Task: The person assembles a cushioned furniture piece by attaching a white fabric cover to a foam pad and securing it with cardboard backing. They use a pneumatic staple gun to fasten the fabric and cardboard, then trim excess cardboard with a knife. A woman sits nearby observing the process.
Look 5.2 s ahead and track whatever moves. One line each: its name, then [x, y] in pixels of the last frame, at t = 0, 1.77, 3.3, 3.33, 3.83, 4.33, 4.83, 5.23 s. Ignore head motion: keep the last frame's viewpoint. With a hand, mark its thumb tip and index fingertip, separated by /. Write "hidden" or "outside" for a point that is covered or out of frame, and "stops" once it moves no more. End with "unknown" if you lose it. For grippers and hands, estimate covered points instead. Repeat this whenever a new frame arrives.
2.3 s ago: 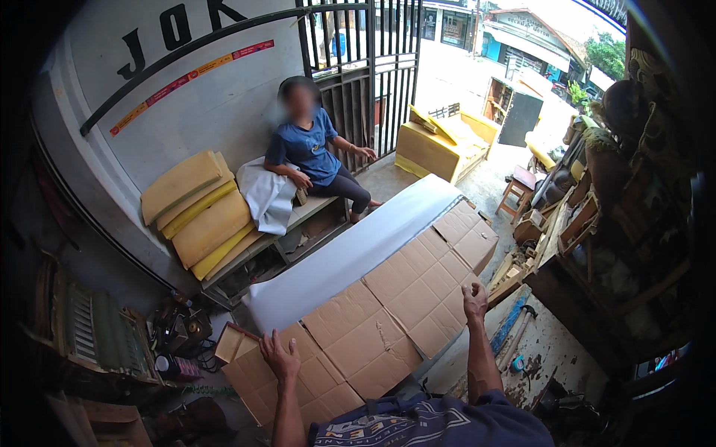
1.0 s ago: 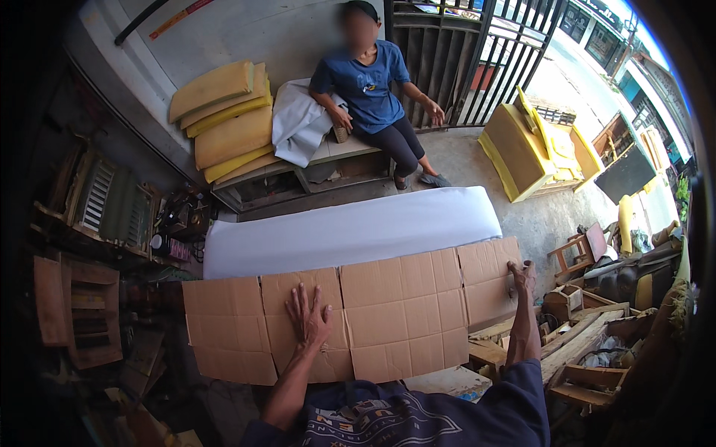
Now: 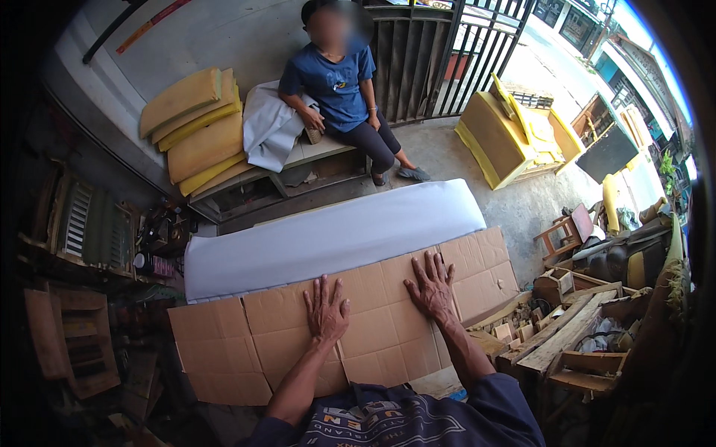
flattened brown cardboard sheet: [352, 322] [339, 331] [347, 334] [348, 333] [366, 324] [357, 315] [366, 316] [363, 317]
left hand: [347, 302]/[339, 280] [287, 308]/[271, 292] [351, 314]/[351, 289] [353, 314]/[352, 290] [366, 306]/[374, 282] [366, 300]/[369, 274] [396, 292]/[404, 264] [389, 279]/[400, 253]
right hand: [408, 283]/[417, 259] [399, 281]/[408, 262] [394, 287]/[406, 269] [394, 288]/[405, 270] [395, 286]/[402, 270] [447, 312]/[479, 319] [445, 310]/[484, 315] [434, 330]/[465, 326]

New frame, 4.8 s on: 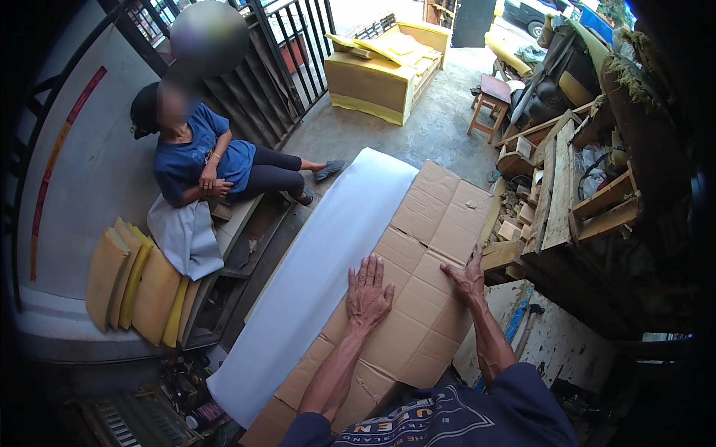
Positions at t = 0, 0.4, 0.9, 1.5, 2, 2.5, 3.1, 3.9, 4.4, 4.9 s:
flattened brown cardboard sheet: [386, 324] [383, 331] [372, 342] [373, 334] [359, 388] [351, 397] [351, 397] [351, 397] [351, 397] [343, 395]
blue pneumatic staple gun with green coiled hose: hidden hidden hidden hidden [292, 429] [292, 429] [292, 429] [310, 445] outside outside
left hand: [391, 287]/[377, 260] [376, 283]/[365, 255] [372, 278]/[362, 252] [384, 283]/[376, 255] outside outside outside outside outside outside/[241, 442]
right hand: [444, 265]/[480, 241] [448, 291]/[471, 265] [515, 365]/[524, 360] [387, 295]/[388, 273] [343, 331]/[335, 312] outside outside [325, 445]/[325, 437] outside outside

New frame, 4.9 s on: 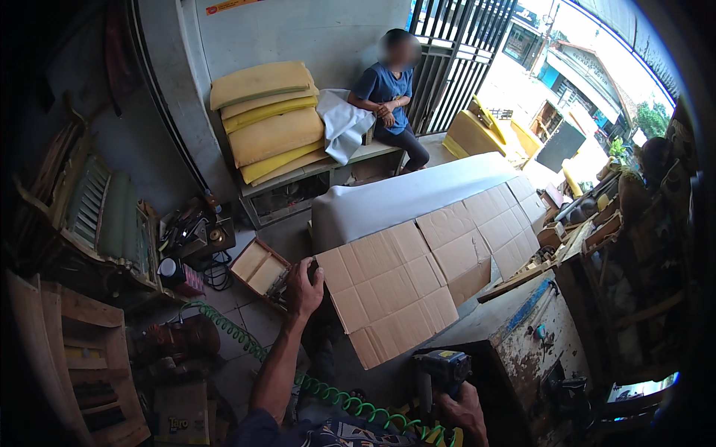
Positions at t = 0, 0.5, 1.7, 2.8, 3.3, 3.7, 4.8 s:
flattened brown cardboard sheet: [447, 257] [456, 268] [459, 256] [469, 264] [466, 252] [463, 247] [452, 247]
blue pneumatic staple gun with green coiled hose: [441, 374] [383, 249] [364, 237] [424, 217] [422, 213] [419, 217] [404, 225]
left hand: [320, 270]/[310, 262] [351, 267]/[341, 276] [355, 263]/[347, 272] [416, 276]/[416, 254] [415, 271]/[413, 249] [409, 266]/[410, 246] [384, 273]/[388, 257]
right hand: [437, 392]/[439, 392] [390, 295]/[395, 302] [375, 278]/[380, 279] [437, 250]/[441, 255] [432, 242]/[434, 248] [428, 244]/[431, 251] [414, 253]/[417, 260]

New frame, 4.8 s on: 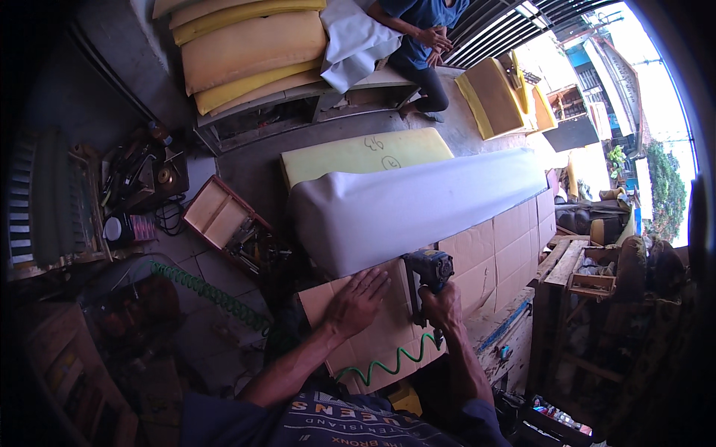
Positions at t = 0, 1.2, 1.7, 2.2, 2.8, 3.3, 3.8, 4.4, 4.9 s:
flattened brown cardboard sheet: [461, 270] [461, 275] [466, 272] [458, 281] [465, 271] [468, 279] [448, 288] stops
blue pneumatic staple gun with green coiled hose: [427, 274] [398, 287] [401, 300] [531, 273] [506, 231] [503, 232] [500, 238] [487, 244] [480, 249]
left hand: [380, 299]/[389, 279] [342, 279]/[343, 268] [343, 278]/[343, 265] [472, 270]/[475, 247] [473, 256]/[475, 229] [472, 258]/[474, 231] [464, 264]/[464, 237] [442, 278]/[438, 253] [440, 281]/[434, 256]
right hand: [423, 289]/[423, 292] [392, 303]/[395, 310] [401, 318]/[403, 320] [521, 287]/[517, 279] [505, 246]/[501, 248] [501, 246]/[497, 248] [497, 252]/[494, 256] [486, 257]/[483, 261] [478, 267]/[474, 266]

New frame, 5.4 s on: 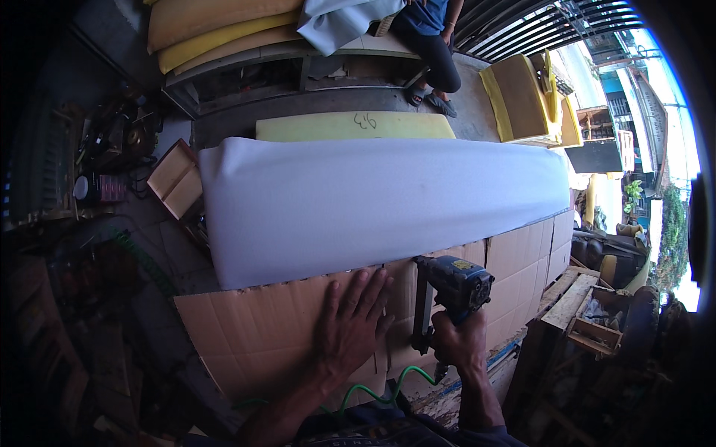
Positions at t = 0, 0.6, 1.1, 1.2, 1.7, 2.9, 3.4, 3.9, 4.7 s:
blue pneumatic staple gun with green coiled hose: [455, 288] [445, 291] [430, 296] [429, 297] [430, 345] [412, 280] [438, 332] [457, 386] outside
left hand: [391, 316]/[389, 280] [391, 319]/[389, 281] [379, 319]/[380, 288] [373, 321]/[377, 292] [351, 312]/[367, 296] [341, 314]/[351, 295] [341, 312]/[352, 294] [319, 287]/[332, 273] outside/[413, 440]
right hand: [442, 316]/[438, 300] [431, 314]/[429, 303] [418, 326]/[414, 301] [417, 326]/[413, 300] [413, 369]/[406, 360] [401, 310]/[408, 310] [416, 355]/[410, 340] [441, 406]/[428, 405] outside

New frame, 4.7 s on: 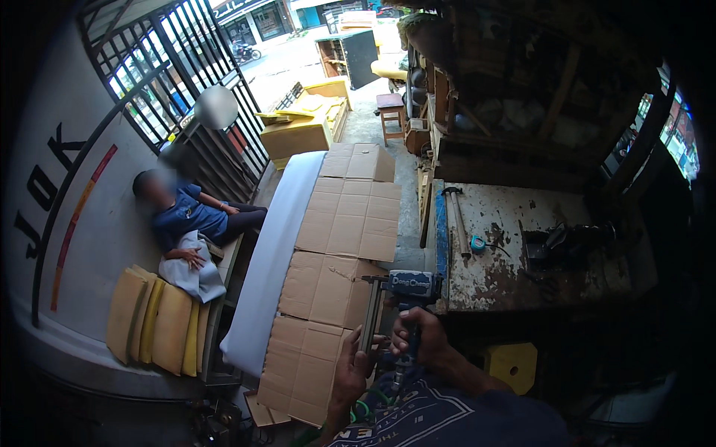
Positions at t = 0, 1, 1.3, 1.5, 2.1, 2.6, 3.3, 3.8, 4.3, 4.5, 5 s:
blue pneumatic staple gun with green coiled hose: [407, 294] [354, 143] [349, 162] [348, 162] [334, 170] [333, 171] [330, 181] [330, 189] [326, 197] [325, 199] [321, 204]
left hand: [357, 347]/[366, 331] [363, 213]/[355, 215] [356, 193]/[343, 185] [354, 193]/[343, 184] [349, 189]/[332, 186] [344, 195]/[331, 188] [335, 217]/[324, 211] [332, 224]/[321, 218] [329, 238]/[317, 232] [328, 247]/[316, 241] [326, 257]/[314, 251]
right hand: [406, 308]/[390, 307] [360, 151]/[363, 155] [353, 165]/[361, 167] [351, 164]/[359, 166] [338, 171]/[345, 172] [336, 173]/[344, 175] [333, 184]/[342, 186] [333, 193]/[340, 194] [329, 201]/[338, 202] [328, 204]/[337, 205] [324, 210]/[332, 212]

